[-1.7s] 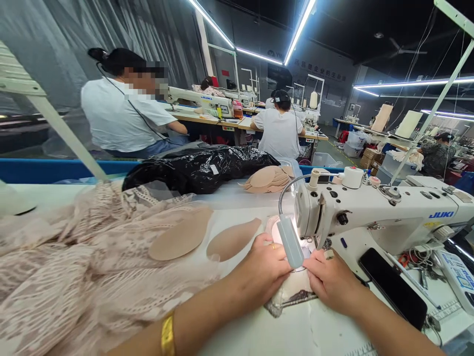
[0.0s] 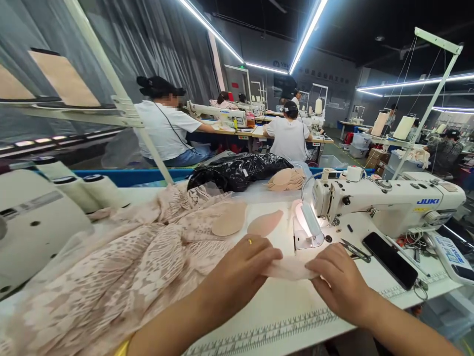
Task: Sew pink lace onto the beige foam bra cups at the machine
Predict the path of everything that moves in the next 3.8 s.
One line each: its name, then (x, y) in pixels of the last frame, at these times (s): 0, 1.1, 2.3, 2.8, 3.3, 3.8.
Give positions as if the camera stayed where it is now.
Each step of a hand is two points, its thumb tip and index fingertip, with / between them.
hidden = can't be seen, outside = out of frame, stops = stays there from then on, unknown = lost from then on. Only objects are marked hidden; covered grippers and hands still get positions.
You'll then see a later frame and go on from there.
pink lace bra cup piece: (292, 267) (292, 298) (285, 288) (296, 298) (280, 239) (297, 247)
right hand: (311, 276)/(303, 277) (310, 273)/(305, 264) (302, 258)/(307, 264) (302, 272)/(302, 269) (306, 256)/(301, 265) (314, 255)/(309, 265)

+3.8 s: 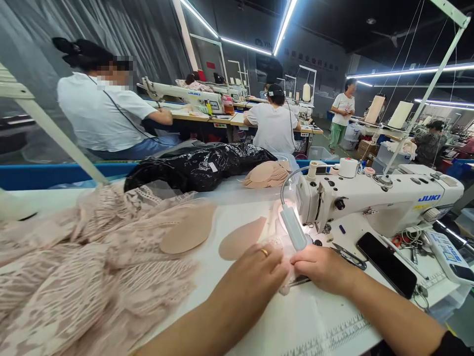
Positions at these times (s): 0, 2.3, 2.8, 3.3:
pink lace bra cup piece: (281, 259) (283, 255) (261, 281) (274, 324)
right hand: (303, 266)/(296, 279) (300, 262)/(296, 257) unknown

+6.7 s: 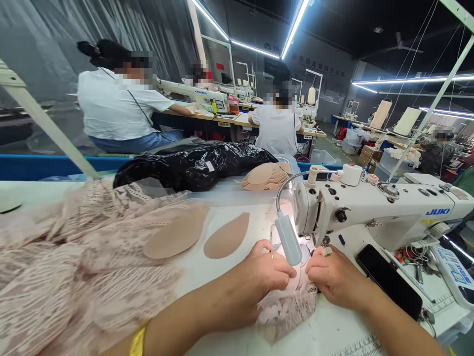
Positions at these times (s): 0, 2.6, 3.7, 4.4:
pink lace bra cup piece: (289, 295) (285, 293) (289, 276) (290, 272)
left hand: (255, 301)/(263, 302) (268, 334)/(260, 322) (281, 322)/(288, 288) (284, 337)/(280, 285)
right hand: (320, 271)/(321, 288) (313, 287)/(305, 302) (299, 282)/(297, 272) (297, 285)/(296, 269)

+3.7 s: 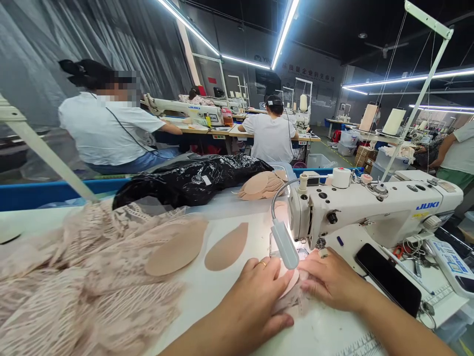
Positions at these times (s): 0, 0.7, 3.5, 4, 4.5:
pink lace bra cup piece: (290, 282) (291, 278) (292, 270) (290, 264) (283, 258)
left hand: (285, 328)/(290, 294) (288, 343)/(282, 292) unknown
right hand: (300, 287)/(298, 277) (299, 290)/(297, 274) (316, 260)/(312, 266) (310, 290)/(309, 301) (312, 270)/(306, 278)

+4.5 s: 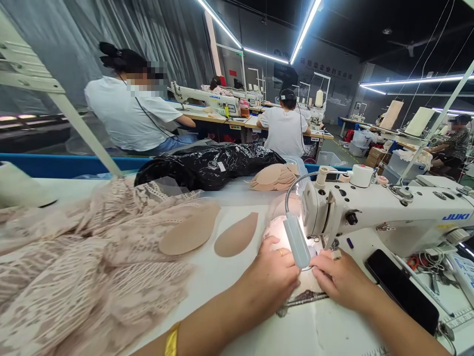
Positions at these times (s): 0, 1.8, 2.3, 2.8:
pink lace bra cup piece: (290, 252) (284, 229) outside outside
metal thread snips: hidden hidden (299, 349) outside
left hand: (293, 273)/(295, 281) (281, 234)/(280, 230) (191, 345)/(218, 339) unknown

